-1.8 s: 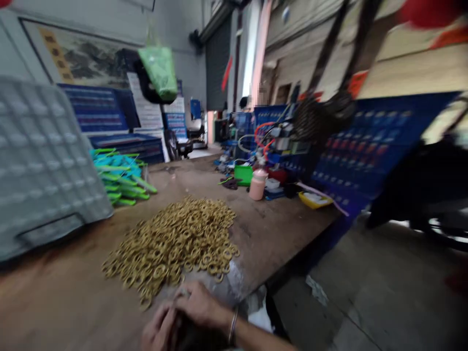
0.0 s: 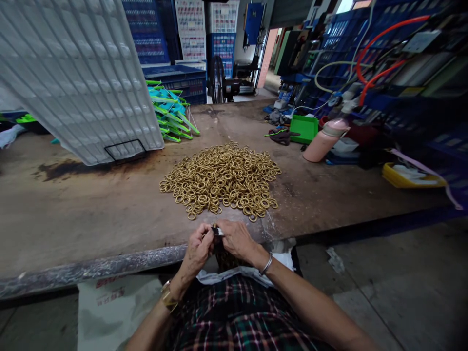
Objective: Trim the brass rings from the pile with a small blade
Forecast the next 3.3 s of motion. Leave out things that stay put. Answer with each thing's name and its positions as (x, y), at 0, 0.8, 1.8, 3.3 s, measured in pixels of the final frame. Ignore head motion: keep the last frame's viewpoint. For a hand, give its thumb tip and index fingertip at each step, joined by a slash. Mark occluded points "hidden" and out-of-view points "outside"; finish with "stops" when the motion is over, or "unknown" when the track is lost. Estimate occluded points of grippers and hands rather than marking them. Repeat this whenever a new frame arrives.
small blade with white handle: (219, 231) (217, 206) (235, 224) (228, 236)
brass ring: hidden hidden (218, 227) (224, 235)
left hand: (215, 229)/(213, 237) (202, 234)/(203, 234) (220, 229)/(220, 232) (224, 233)/(222, 240)
right hand: (224, 233)/(217, 232) (215, 207)/(216, 203) (221, 226)/(222, 231) (230, 238)/(224, 239)

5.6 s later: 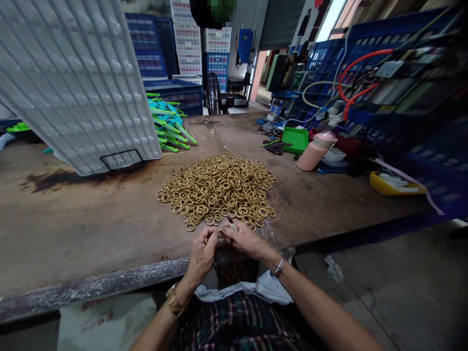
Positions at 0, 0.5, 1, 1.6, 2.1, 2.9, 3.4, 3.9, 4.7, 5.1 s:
small blade with white handle: (233, 224) (230, 224) (227, 226) (229, 224) (220, 238) (208, 222) (227, 214) (223, 224) (218, 224) (220, 228)
brass ring: hidden hidden hidden hidden hidden hidden (215, 221) (210, 226) (209, 229) (212, 231)
left hand: (218, 232)/(221, 236) (216, 233)/(217, 235) (216, 235)/(216, 240) (214, 235)/(214, 240) (212, 234)/(211, 242) (201, 237)/(204, 235) (205, 229)/(205, 229) (207, 230)/(209, 234) (210, 232)/(210, 238) (210, 233)/(210, 240)
right hand: (222, 228)/(226, 235) (218, 228)/(220, 233) (218, 233)/(217, 235) (220, 229)/(217, 230) (223, 243)/(215, 241) (211, 225)/(208, 221) (217, 214)/(216, 218) (213, 223)/(212, 225) (210, 225)/(210, 233) (218, 230)/(213, 233)

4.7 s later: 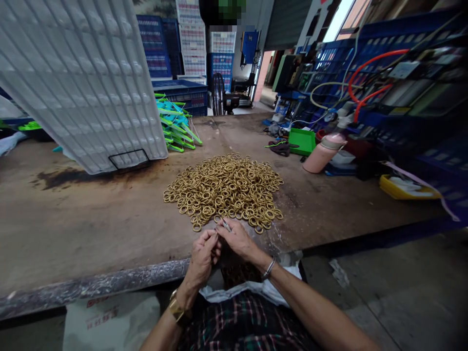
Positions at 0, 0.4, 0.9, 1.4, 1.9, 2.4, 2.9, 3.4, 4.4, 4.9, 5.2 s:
small blade with white handle: (226, 225) (228, 229) (223, 239) (221, 226) (223, 220) (232, 223) (230, 225) (229, 225) (229, 227) (223, 213) (226, 212)
handful of brass rings: hidden hidden hidden (208, 258) (202, 250) (209, 248) hidden hidden hidden (225, 287) (224, 289)
brass ring: (217, 230) (219, 232) (218, 235) (211, 239) hidden hidden hidden hidden hidden hidden hidden
brass ring: hidden hidden hidden hidden hidden (218, 228) (218, 233) (219, 234) (238, 268) hidden hidden
left hand: (218, 233)/(218, 239) (218, 234)/(218, 241) (219, 235)/(218, 243) (211, 238)/(213, 245) (205, 232)/(206, 236) (212, 229)/(211, 229) (215, 231)/(215, 236) (219, 235)/(219, 243) (237, 265)/(233, 275) (230, 268)/(231, 272) (230, 268)/(229, 269)
right hand: (218, 226)/(218, 234) (225, 231)/(220, 234) (229, 241)/(221, 238) (225, 230)/(220, 222) (223, 221)/(219, 221) (221, 227)/(223, 232) (220, 228)/(223, 233) (222, 227)/(221, 233) (235, 231)/(229, 227) (225, 213)/(225, 211) (228, 213)/(224, 212)

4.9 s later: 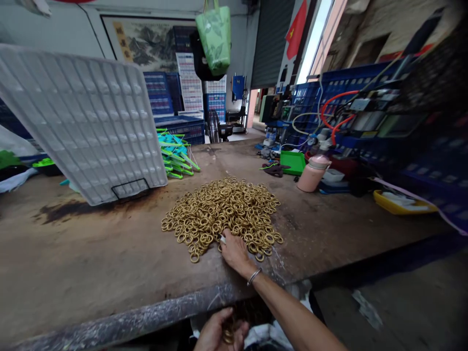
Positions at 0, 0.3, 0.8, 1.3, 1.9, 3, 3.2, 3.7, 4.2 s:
small blade with white handle: (222, 240) (225, 239) (233, 242) (237, 255) (246, 268) (241, 279) (235, 285) stops
brass ring: hidden hidden (223, 247) (227, 256) (233, 265) (230, 281) (230, 280) stops
left hand: (233, 306)/(234, 312) (233, 306)/(232, 308) (232, 304)/(231, 321) (236, 338)/(233, 311) (243, 294)/(240, 303) (229, 280)/(231, 290) (229, 278)/(231, 288) (230, 278)/(229, 289) (228, 279)/(228, 291)
right hand: (224, 240)/(224, 237) (227, 240)/(224, 239) (228, 243)/(224, 243) (231, 255)/(227, 255) (238, 264)/(232, 264) (237, 280)/(234, 286) (239, 290)/(233, 291) (239, 290)/(231, 287) (238, 289)/(231, 286)

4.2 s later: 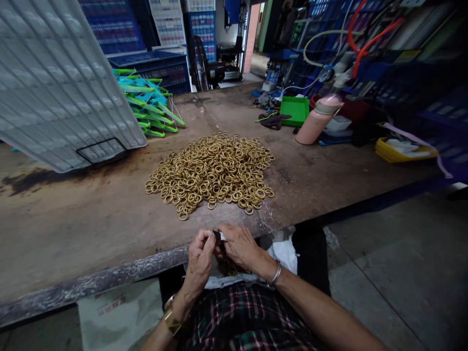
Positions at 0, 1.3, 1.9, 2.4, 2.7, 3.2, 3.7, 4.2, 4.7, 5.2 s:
small blade with white handle: (221, 236) (226, 212) (221, 219) (221, 217) (220, 225) (217, 230) (217, 222) (218, 202) (225, 207) (218, 219)
brass ring: hidden (211, 220) (211, 227) (211, 226) (211, 227) (210, 228) (210, 231) hidden hidden hidden
brass ring: hidden hidden hidden hidden hidden hidden hidden hidden (208, 214) (207, 227)
left hand: (215, 234)/(216, 243) (206, 224)/(208, 223) (211, 231)/(213, 233) (210, 227)/(211, 234) (210, 227)/(211, 233) (209, 227)/(209, 235) (211, 233)/(211, 244) (202, 229)/(204, 226) (204, 220)/(206, 217) (208, 231)/(211, 233)
right hand: (226, 239)/(220, 237) (212, 215)/(216, 220) (212, 222)/(215, 227) (214, 220)/(214, 226) (218, 227)/(215, 231) (221, 232)/(214, 231) (223, 228)/(218, 225) (223, 204)/(219, 200) (212, 210)/(210, 214) (209, 221)/(208, 224)

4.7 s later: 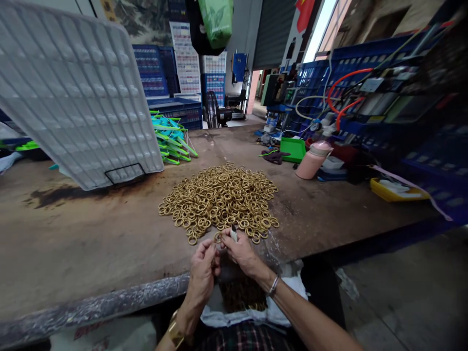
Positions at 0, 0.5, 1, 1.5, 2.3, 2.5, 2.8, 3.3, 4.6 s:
small blade with white handle: (234, 233) (228, 245) (232, 244) (224, 254) (227, 234) (229, 222) (230, 221) (230, 242) (222, 246)
brass ring: (219, 238) (218, 251) (219, 249) (219, 250) (221, 255) hidden hidden hidden hidden
brass ring: hidden hidden hidden hidden hidden hidden hidden (219, 245) (220, 256)
left hand: (216, 243)/(216, 242) (219, 255)/(220, 258) (218, 251)/(219, 258) (218, 249)/(218, 260) (220, 254)/(224, 266) (214, 252)/(215, 256) (212, 251)/(211, 256) (217, 243)/(217, 247) (221, 254)/(219, 264)
right hand: (222, 234)/(220, 239) (219, 245)/(218, 249) (225, 243)/(223, 250) (229, 258)/(220, 255) (232, 239)/(226, 232) (234, 226)/(231, 219) (236, 224)/(233, 219) (222, 241)/(221, 243) (229, 251)/(224, 247)

